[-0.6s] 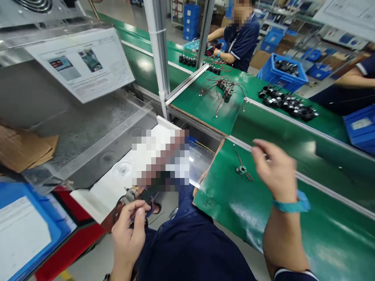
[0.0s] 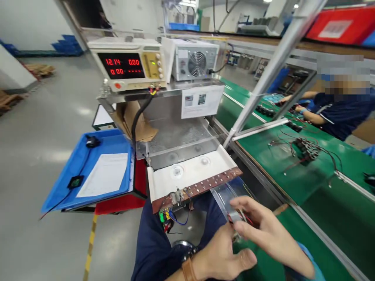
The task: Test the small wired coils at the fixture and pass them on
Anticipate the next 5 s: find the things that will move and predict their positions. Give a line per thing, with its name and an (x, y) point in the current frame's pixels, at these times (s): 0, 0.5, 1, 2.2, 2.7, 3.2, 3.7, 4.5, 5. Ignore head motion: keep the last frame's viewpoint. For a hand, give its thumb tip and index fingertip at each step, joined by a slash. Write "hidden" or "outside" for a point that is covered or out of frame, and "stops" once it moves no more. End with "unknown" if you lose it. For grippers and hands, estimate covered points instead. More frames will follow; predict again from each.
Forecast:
small coil with red and black wires: (236, 219) (173, 171) (176, 170) (182, 170) (179, 170) (177, 171) (178, 170) (316, 155) (310, 157)
left hand: (255, 249)/(252, 221) (184, 208)/(190, 217) (175, 194)/(179, 192) (190, 183)/(187, 181) (189, 183)/(187, 182) (187, 184)/(185, 184) (183, 178)/(181, 178) (285, 135)/(276, 134) (242, 171)/(235, 169)
right hand: (233, 219)/(229, 205) (179, 172)/(172, 171) (180, 172)/(176, 167) unknown

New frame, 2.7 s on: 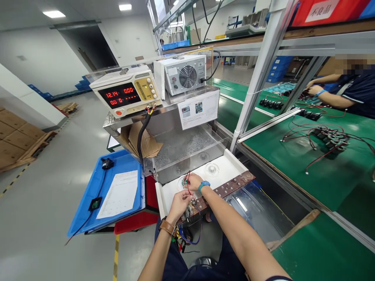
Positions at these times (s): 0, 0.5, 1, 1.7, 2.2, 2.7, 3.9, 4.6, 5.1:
small coil with red and black wires: (186, 183) (184, 183) (184, 183) (341, 146) (335, 148) hidden hidden hidden hidden
small coil with red and black wires: hidden hidden hidden outside outside outside (179, 185) (182, 184) (184, 183)
left hand: (196, 196)/(194, 195) (194, 197)/(192, 197) (189, 191)/(187, 191) (293, 130)/(283, 129) (251, 177)/(244, 174) (261, 208)/(251, 204) (180, 220)/(188, 226) (189, 190)/(190, 193) (193, 195)/(195, 198)
right hand: (185, 186)/(184, 181) (185, 187)/(183, 183) (182, 187)/(182, 181) (331, 148)/(340, 151) (366, 166)/(373, 167) outside (182, 186)/(181, 182) stops

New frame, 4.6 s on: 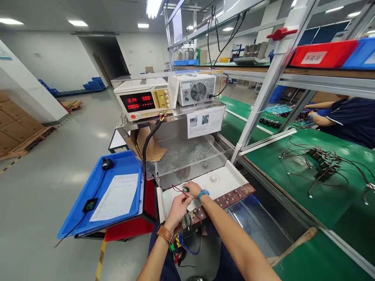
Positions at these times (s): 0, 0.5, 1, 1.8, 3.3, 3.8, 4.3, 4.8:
small coil with red and black wires: (186, 190) (187, 189) (186, 189) (193, 181) hidden hidden hidden hidden
small coil with red and black wires: hidden hidden hidden hidden outside (264, 201) (184, 189) (185, 189)
left hand: (194, 196)/(193, 199) (196, 202)/(197, 205) (196, 203)/(198, 206) (189, 194)/(186, 195) (239, 199)/(234, 197) (249, 224)/(247, 203) (172, 239)/(171, 252) (201, 235)/(202, 244)
right hand: (184, 194)/(183, 188) (184, 193)/(184, 189) (184, 193)/(184, 189) (189, 183)/(190, 179) outside (257, 206)/(249, 190) (185, 192)/(180, 188) (186, 193)/(181, 187)

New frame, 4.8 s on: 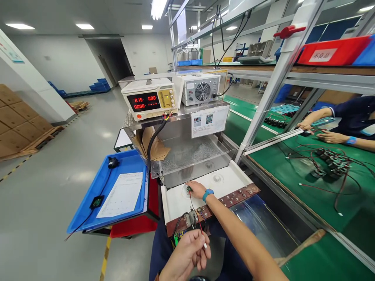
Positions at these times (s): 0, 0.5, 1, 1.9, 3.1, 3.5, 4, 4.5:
left hand: (207, 233)/(207, 243) (201, 195)/(199, 198) (202, 198)/(200, 202) (201, 199)/(197, 204) stops

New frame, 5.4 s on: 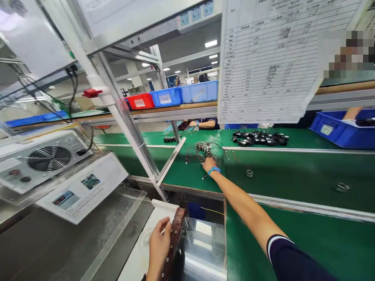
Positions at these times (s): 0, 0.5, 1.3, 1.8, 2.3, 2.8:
small coil with red and black wires: (250, 173) (247, 170) outside outside outside outside
right hand: (204, 163)/(207, 160) (244, 171)/(245, 169) outside outside outside outside

